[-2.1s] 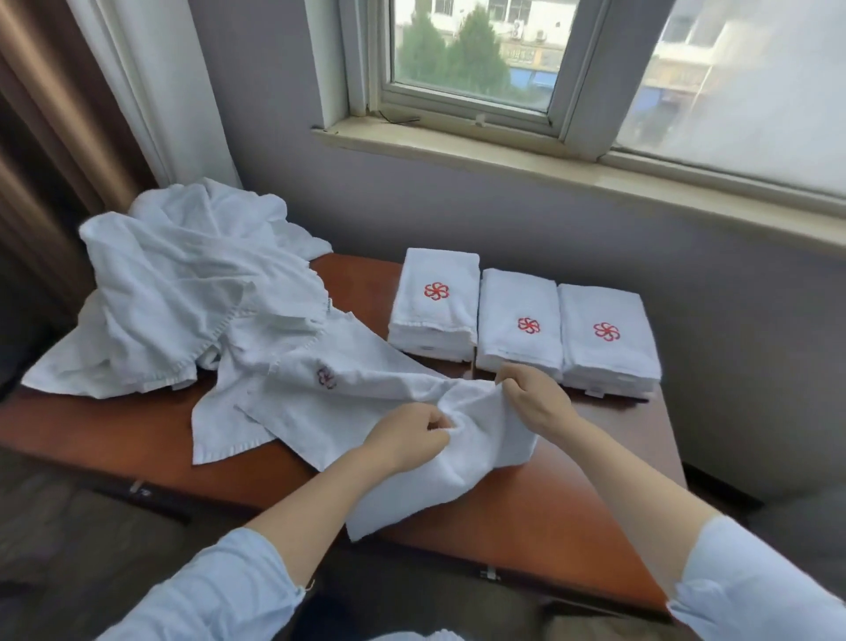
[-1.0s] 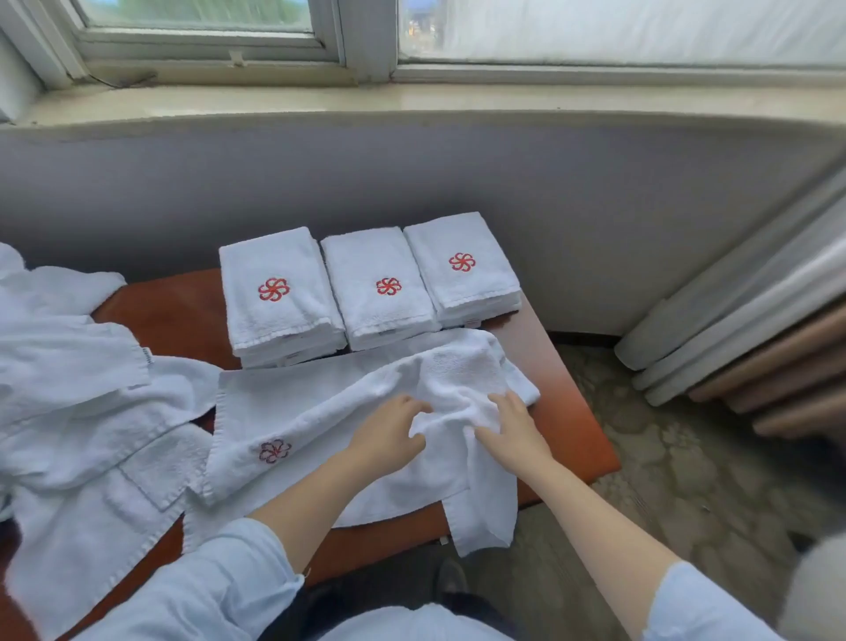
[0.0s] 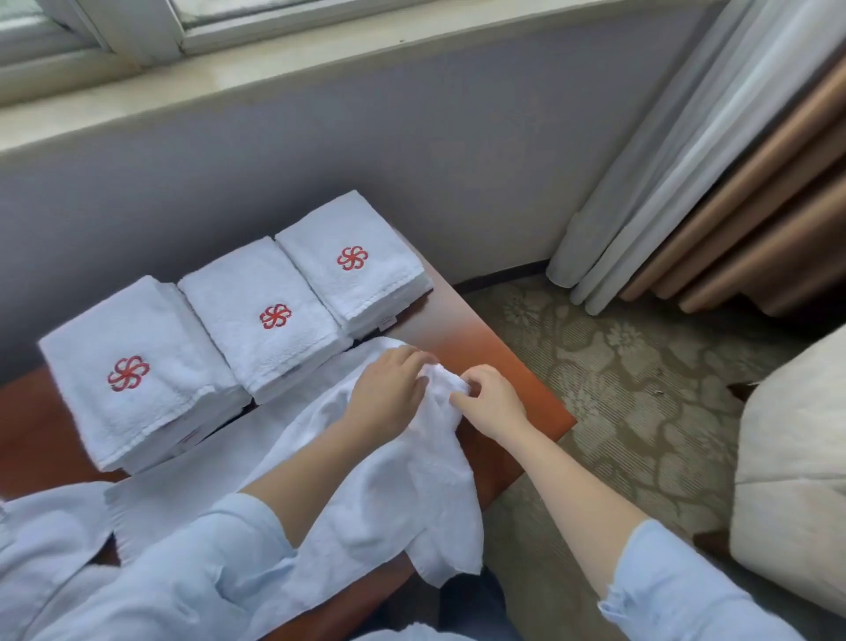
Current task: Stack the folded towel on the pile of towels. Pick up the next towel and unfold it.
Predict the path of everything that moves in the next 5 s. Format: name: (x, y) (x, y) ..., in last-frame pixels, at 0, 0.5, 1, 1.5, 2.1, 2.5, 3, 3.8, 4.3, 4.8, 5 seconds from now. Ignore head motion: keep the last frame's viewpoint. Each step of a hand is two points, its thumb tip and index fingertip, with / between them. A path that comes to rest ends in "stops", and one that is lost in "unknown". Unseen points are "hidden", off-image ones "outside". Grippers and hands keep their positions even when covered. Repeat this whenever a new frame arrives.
white towel with red flower logo: (324, 489) (360, 459) (367, 456) (355, 465) (335, 520) (331, 530) (330, 510) (345, 500) (356, 497) (348, 485) (353, 484)
left hand: (421, 374)/(434, 359) (433, 304)/(439, 297) (436, 341)/(438, 305) (383, 478)/(383, 443) (373, 565)/(362, 543) (438, 464)/(438, 444) (479, 418)/(465, 402) (468, 421)/(475, 407) (347, 406)/(344, 394) (307, 417)/(307, 394) (305, 415)/(303, 407)
right hand: (457, 396)/(464, 398) (503, 324)/(501, 324) (514, 321)/(509, 271) (457, 461)/(440, 427) (451, 510)/(420, 484) (513, 408)/(501, 390) (524, 437)/(509, 416) (535, 391)/(526, 375) (418, 360)/(407, 346) (419, 341)/(393, 329) (429, 341)/(417, 336)

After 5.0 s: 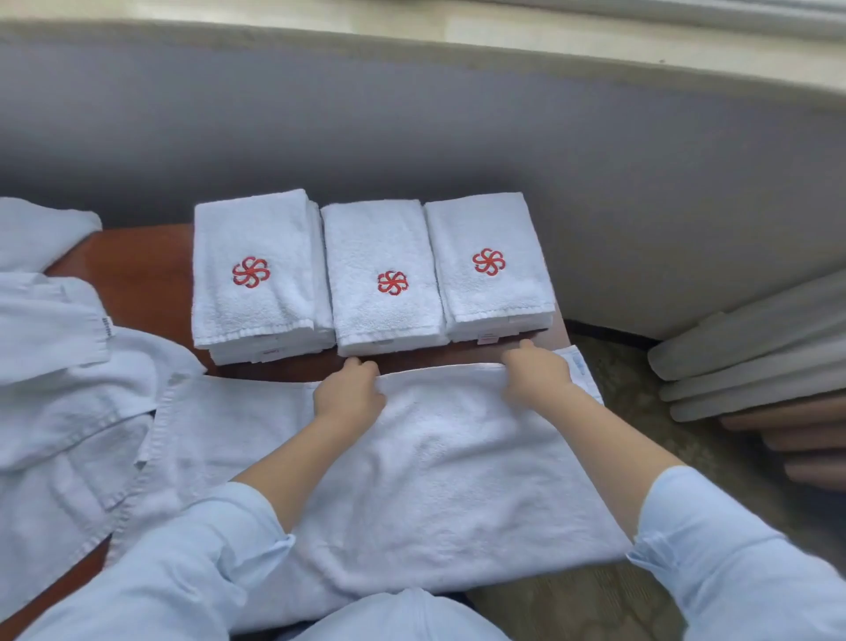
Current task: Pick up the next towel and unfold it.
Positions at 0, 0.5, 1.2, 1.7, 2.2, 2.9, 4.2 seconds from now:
white towel with red flower logo: (383, 476) (397, 475) (399, 494) (400, 506) (390, 520) (362, 503) (335, 488)
left hand: (373, 388)/(373, 378) (360, 339)/(360, 342) (389, 436)/(393, 429) (397, 463)/(411, 442) (272, 480)/(278, 437) (188, 463)/(184, 419) (109, 426)/(87, 416)
right hand: (521, 382)/(510, 369) (551, 323)/(548, 322) (564, 406)/(555, 403) (543, 453)/(535, 435) (381, 455)/(370, 436) (240, 407)/(247, 376) (198, 463)/(189, 451)

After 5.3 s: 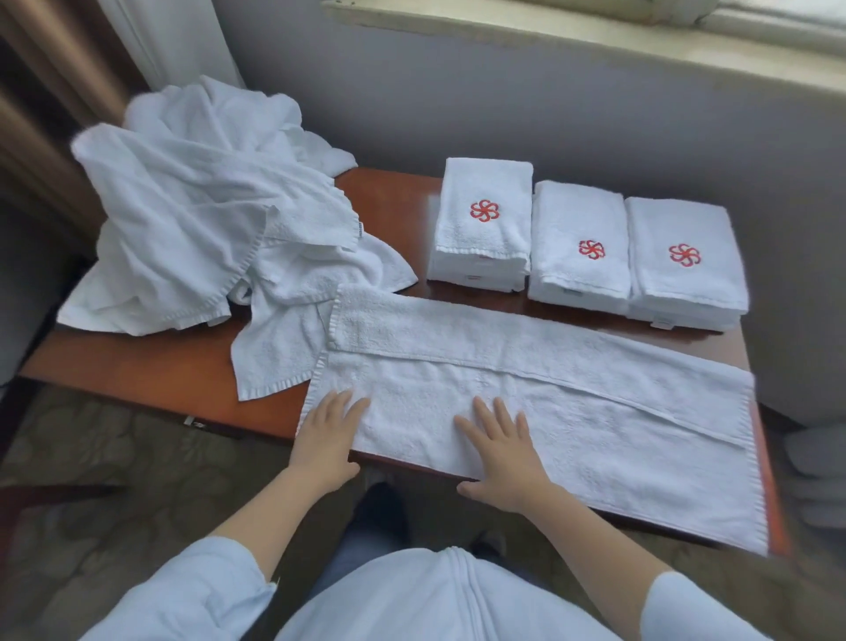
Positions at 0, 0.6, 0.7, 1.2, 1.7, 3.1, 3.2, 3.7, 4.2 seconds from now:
white towel with red flower logo: (529, 403) (537, 414) (540, 409) (507, 373) (497, 372) (528, 379) (528, 371) (519, 375) (514, 367)
left hand: (360, 460)/(362, 395) (343, 441)/(347, 440) (342, 422)/(345, 425) (362, 319)/(364, 324) (389, 322)/(416, 317) (604, 405)/(613, 401) (615, 388)/(624, 383) (672, 406)/(670, 391) (687, 427)/(677, 394)
right hand: (460, 481)/(458, 413) (497, 476)/(495, 471) (502, 448)/(497, 446) (519, 335)/(507, 338) (513, 351)/(516, 333) (746, 444)/(745, 429) (765, 415)/(768, 395) (735, 411)/(747, 375) (717, 397)/(715, 390)

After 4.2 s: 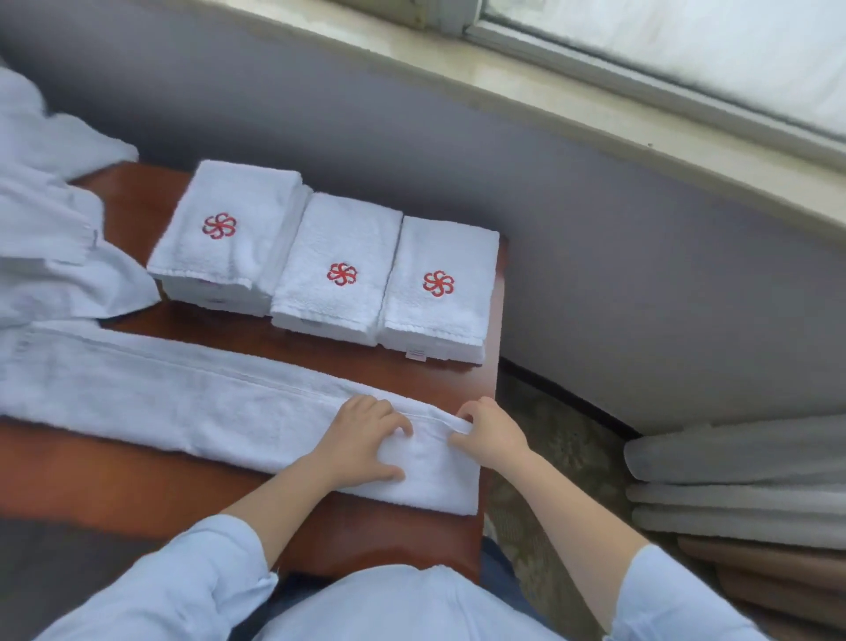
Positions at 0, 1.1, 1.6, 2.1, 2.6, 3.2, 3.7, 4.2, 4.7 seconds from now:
white towel with red flower logo: (238, 407) (296, 464) (238, 433) (217, 431) (214, 416) (214, 416) (288, 464) (309, 476) (290, 480)
left hand: (404, 472)/(408, 434) (459, 491)/(418, 472) (263, 460)/(264, 447) (231, 462)/(227, 449) (244, 431)/(238, 410) (300, 474)/(299, 399) (377, 511)/(380, 432) (317, 503)/(327, 451) (181, 459)/(220, 432)
right hand: (454, 434)/(457, 426) (411, 445)/(421, 433) (286, 388)/(314, 389) (271, 385)/(295, 393) (302, 392)/(291, 383) (320, 475)/(335, 398) (424, 502)/(419, 416) (387, 494)/(384, 434) (238, 495)/(263, 450)

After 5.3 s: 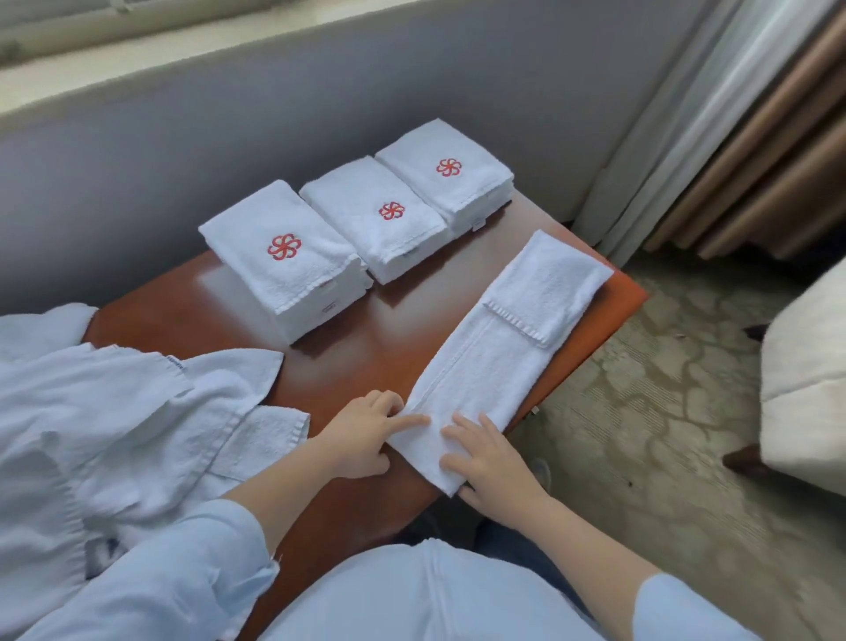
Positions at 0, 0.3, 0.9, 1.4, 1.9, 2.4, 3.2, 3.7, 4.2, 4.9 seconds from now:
white towel with red flower logo: (500, 350) (499, 347) (529, 317) (543, 291) (538, 305) (519, 293) (519, 317) (522, 320) (529, 340) (439, 208)
left hand: (387, 451)/(428, 412) (413, 475)/(424, 420) (491, 310)/(492, 303) (577, 213)/(561, 222) (548, 238)/(532, 236) (561, 239)/(560, 239) (535, 325)/(528, 305) (514, 347)/(495, 314) (524, 379)/(499, 334) (439, 265)/(414, 189)
right hand: (462, 485)/(454, 471) (443, 440)/(448, 434) (517, 328)/(538, 315) (600, 242)/(611, 238) (581, 257)/(586, 251) (590, 282)/(594, 276) (562, 296)/(552, 279) (571, 320)/(555, 278) (585, 336)/(548, 292) (509, 207)/(470, 158)

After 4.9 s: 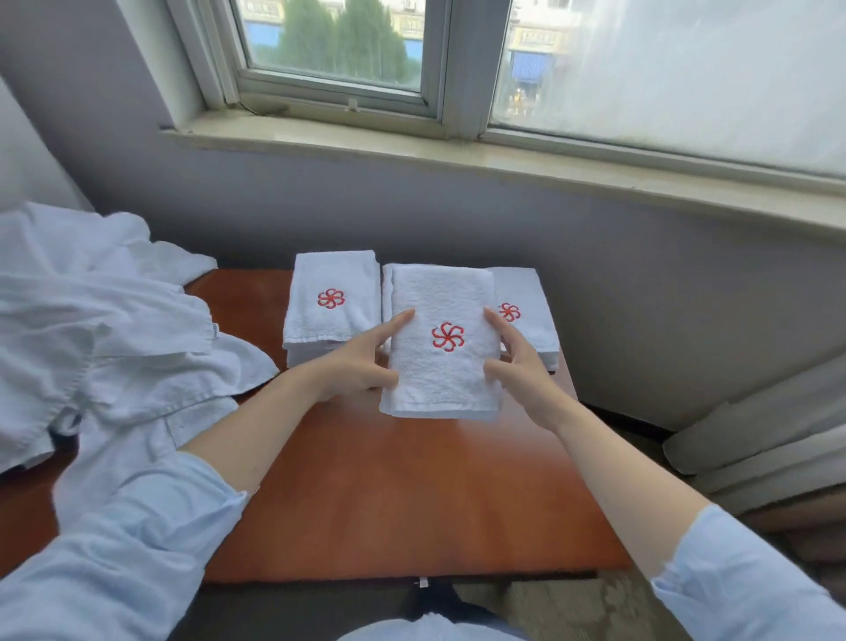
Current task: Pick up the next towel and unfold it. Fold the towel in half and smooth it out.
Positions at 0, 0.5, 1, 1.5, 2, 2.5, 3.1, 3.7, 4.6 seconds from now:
white towel with red flower logo: (443, 340) (427, 289) (426, 296) (424, 298) (422, 288) stops
crumpled white towel: (79, 337) (79, 337) (79, 337) (79, 337) (79, 337) (79, 337) (79, 337) (79, 337) (91, 356)
left hand: (391, 384)/(415, 314) (393, 317)/(402, 270) (410, 325)/(416, 305) (396, 357)/(408, 312) (399, 343)/(407, 300) (394, 317)/(398, 318) (295, 333)/(284, 308) outside outside
right hand: (488, 376)/(481, 316) (468, 307)/(455, 267) (446, 323)/(437, 297) (451, 353)/(435, 304) (444, 336)/(429, 291) (445, 320)/(439, 300) (330, 331)/(314, 294) (61, 319)/(41, 277) (62, 265)/(83, 282)

